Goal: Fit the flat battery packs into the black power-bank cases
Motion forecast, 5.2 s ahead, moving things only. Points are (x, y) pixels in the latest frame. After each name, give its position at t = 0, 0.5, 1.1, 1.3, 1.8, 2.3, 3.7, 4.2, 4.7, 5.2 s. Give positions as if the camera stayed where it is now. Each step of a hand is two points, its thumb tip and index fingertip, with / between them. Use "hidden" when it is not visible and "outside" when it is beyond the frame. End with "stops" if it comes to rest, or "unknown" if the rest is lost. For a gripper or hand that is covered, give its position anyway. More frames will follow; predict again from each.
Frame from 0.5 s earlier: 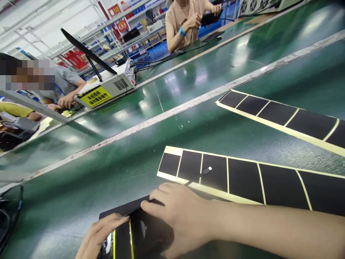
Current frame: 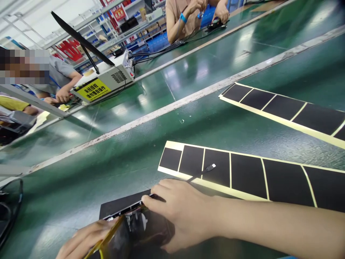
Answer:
flat silver battery pack with yellow tape: hidden (87, 258) (101, 255) (114, 253) (113, 258) (128, 250) outside (125, 251) stops
black power-bank case with circuit board: (137, 229) (125, 234) (96, 258) outside outside outside outside outside (115, 257) (115, 257)
right hand: (161, 255)/(145, 202) outside/(138, 191) (112, 233)/(94, 212) outside/(105, 213) outside/(112, 236) outside/(120, 236) outside/(116, 237) (126, 251)/(122, 233) (122, 254)/(123, 233) (119, 255)/(126, 235)

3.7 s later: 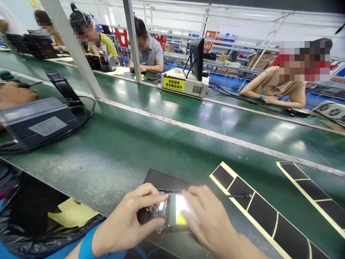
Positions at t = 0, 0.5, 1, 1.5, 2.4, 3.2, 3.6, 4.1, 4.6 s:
flat silver battery pack with yellow tape: (182, 210) (184, 208) (185, 208) (186, 208) (187, 208) (190, 207) (189, 208) (189, 207) (186, 207)
black power-bank case with circuit board: (174, 212) (176, 208) (178, 207) (178, 207) (180, 206) (183, 206) (181, 207) stops
left hand: (159, 218)/(170, 200) (163, 231)/(177, 229) (187, 246)/(194, 258) (162, 226)/(175, 230) (168, 233)/(164, 238) (172, 227)/(178, 218) (170, 222)/(171, 207) (170, 222)/(175, 214) (172, 224)/(182, 216)
right hand: (186, 210)/(183, 195) (186, 209)/(184, 195) (186, 209)/(184, 196) (185, 208)/(185, 199) (188, 208)/(187, 198) (190, 207)/(191, 203) (189, 205)/(190, 202) (189, 207)/(188, 199) (187, 206)/(187, 205)

